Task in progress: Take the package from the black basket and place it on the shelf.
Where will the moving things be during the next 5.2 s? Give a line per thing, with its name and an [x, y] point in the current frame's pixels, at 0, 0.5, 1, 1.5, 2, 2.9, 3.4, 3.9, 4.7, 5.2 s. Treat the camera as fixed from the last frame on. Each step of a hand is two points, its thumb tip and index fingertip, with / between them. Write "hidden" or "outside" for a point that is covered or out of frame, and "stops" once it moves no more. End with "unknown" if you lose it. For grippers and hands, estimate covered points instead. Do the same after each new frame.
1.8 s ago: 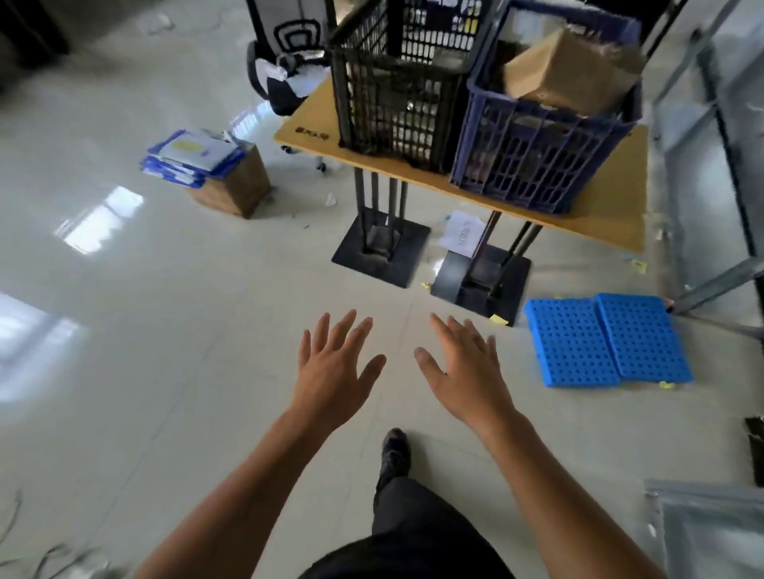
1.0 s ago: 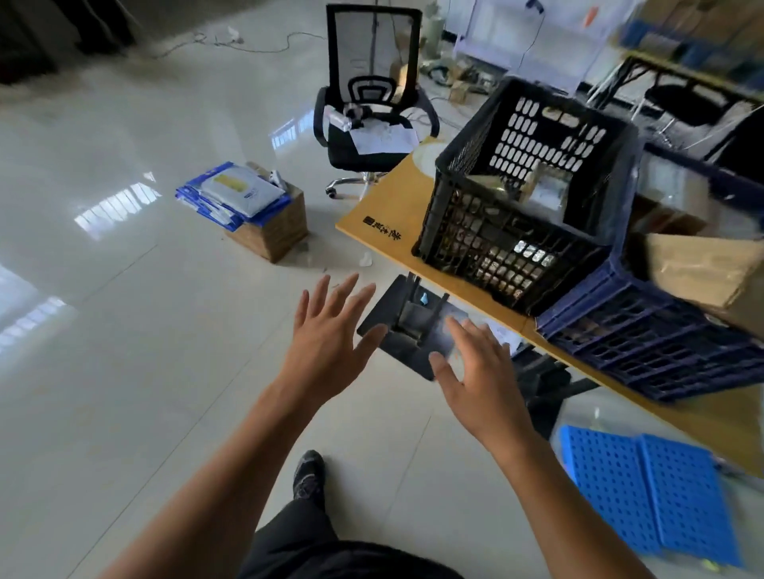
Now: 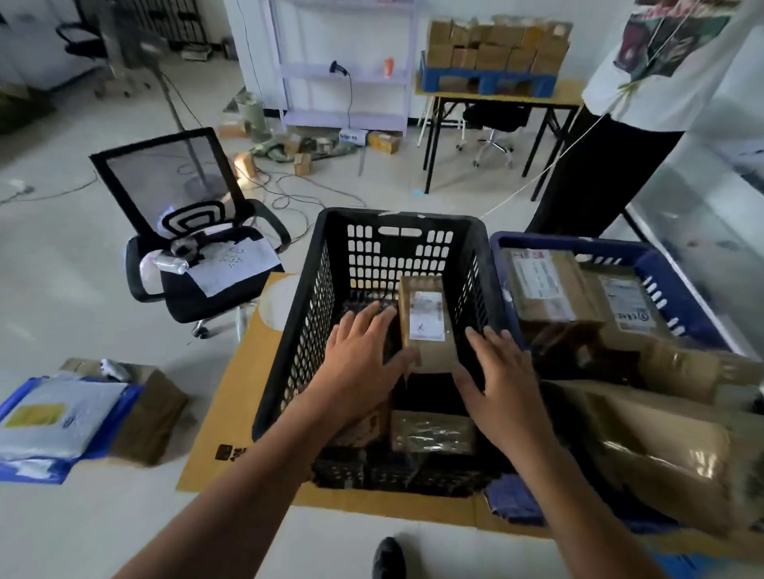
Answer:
tall brown box with X-marked label: [426, 322] [426, 322] [438, 316] [446, 258] outside hidden hidden hidden hidden hidden
left hand: [415, 345]/[390, 302] [433, 323]/[396, 321] [446, 324]/[410, 312] [457, 275]/[428, 241] outside unknown
right hand: [456, 363]/[471, 325] [462, 319]/[483, 287] [463, 315]/[486, 285] [467, 310]/[488, 276] outside unknown

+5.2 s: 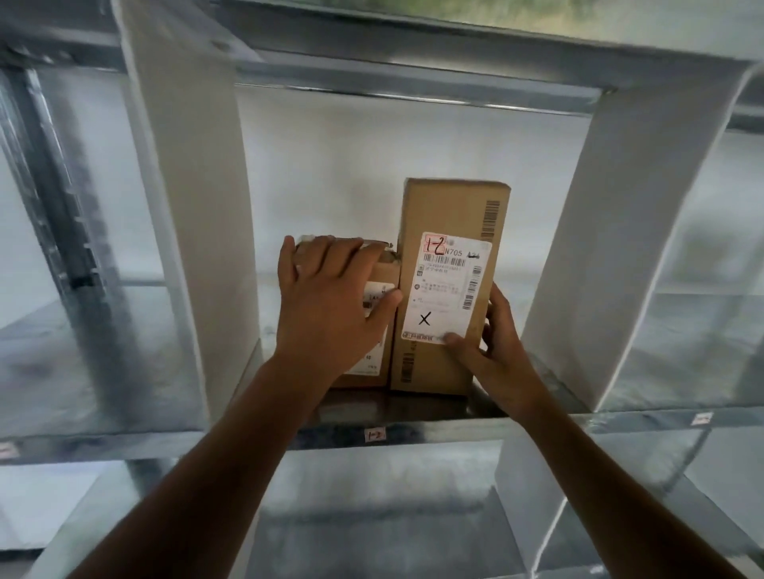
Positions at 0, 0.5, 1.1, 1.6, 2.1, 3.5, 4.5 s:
tall brown box with X-marked label: [445, 286] [440, 282] [452, 285] [423, 425] stops
left hand: [394, 288]/[375, 253] [399, 289]/[375, 246] [394, 276]/[358, 240] [375, 309]/[334, 253] unknown
right hand: [442, 335]/[473, 279] [442, 333]/[472, 273] [449, 257]/[500, 174] [454, 306]/[453, 235] outside unknown

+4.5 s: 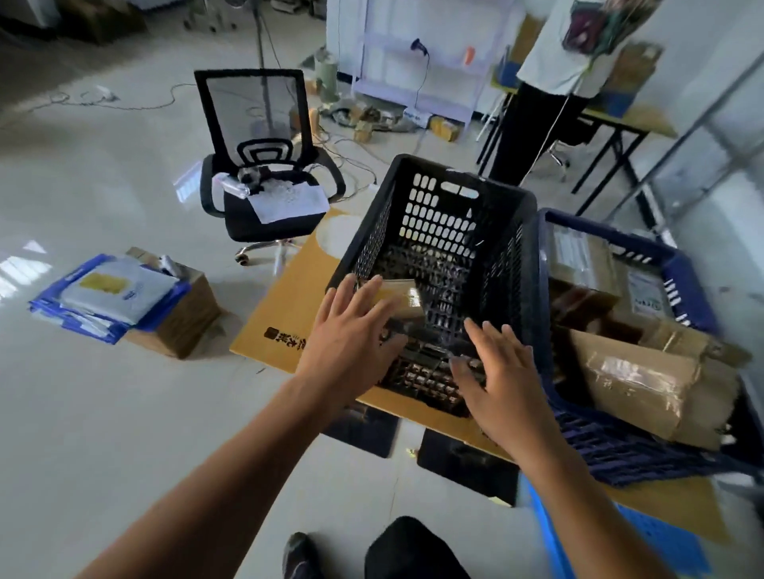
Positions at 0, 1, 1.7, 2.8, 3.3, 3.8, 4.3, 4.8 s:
brown box with yellow tape and 032 label: [396, 300] [408, 299] [464, 253] outside hidden hidden hidden hidden
left hand: [406, 335]/[400, 291] [410, 305]/[433, 256] [450, 212]/[466, 146] outside unknown
right hand: [456, 358]/[470, 316] [451, 299]/[473, 270] [467, 253]/[513, 225] outside unknown

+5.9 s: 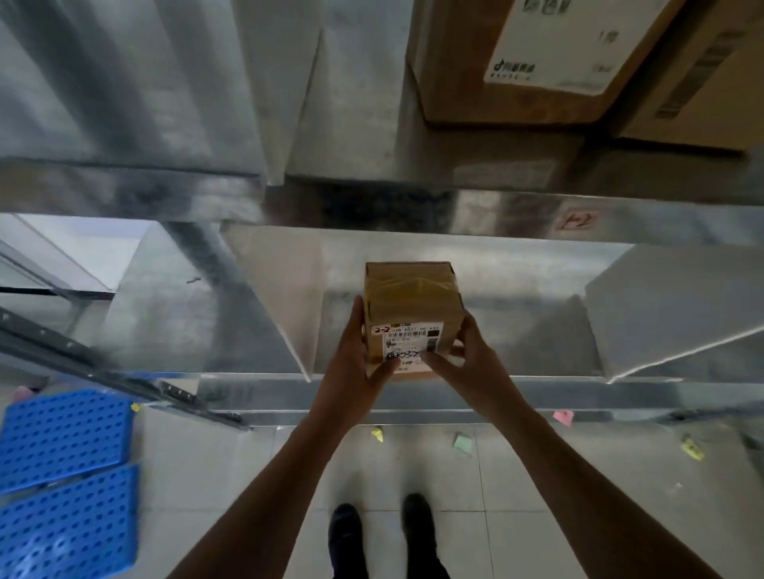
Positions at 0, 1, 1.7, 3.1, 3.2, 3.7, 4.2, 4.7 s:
brown box with yellow tape and 032 label: [412, 318] [388, 295] stops
left hand: [400, 354]/[359, 294] [396, 395]/[365, 363] outside unknown
right hand: [417, 351]/[443, 306] [431, 400]/[440, 356] outside unknown

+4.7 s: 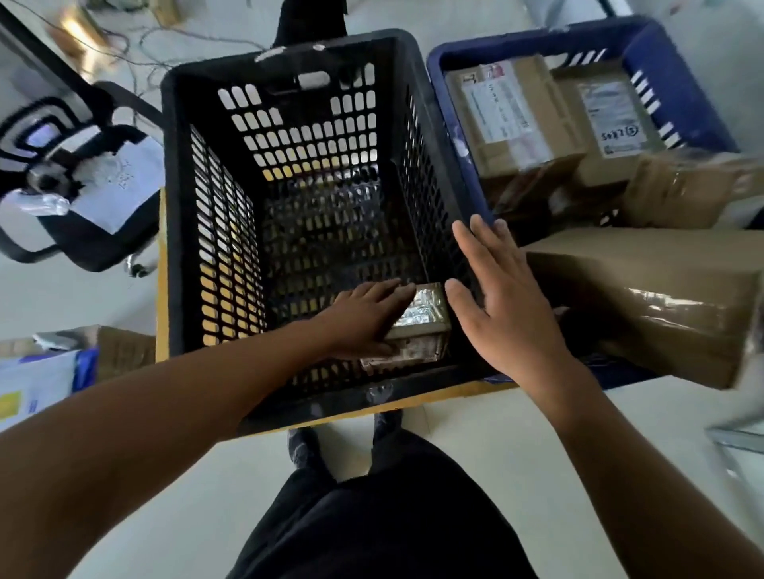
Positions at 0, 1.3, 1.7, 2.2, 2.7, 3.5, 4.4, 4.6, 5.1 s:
small taped brown box with 2-2 sticker: [409, 325] outside outside outside outside outside outside outside outside
left hand: [395, 351]/[412, 280] outside outside outside outside outside unknown
right hand: [450, 277]/[459, 218] outside outside outside outside unknown

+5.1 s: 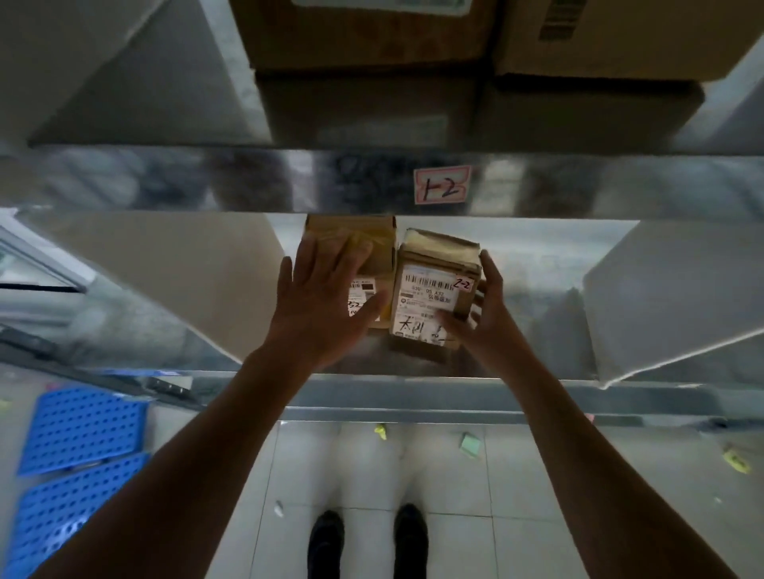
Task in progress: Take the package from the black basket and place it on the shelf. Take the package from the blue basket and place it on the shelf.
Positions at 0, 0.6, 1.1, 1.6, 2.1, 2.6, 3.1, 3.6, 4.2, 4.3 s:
left hand: [384, 295]/[360, 248] [403, 318]/[362, 243] [396, 323]/[348, 244] outside unknown
right hand: [432, 317]/[469, 251] [425, 298]/[446, 252] [436, 295]/[470, 233] outside/[219, 566] unknown

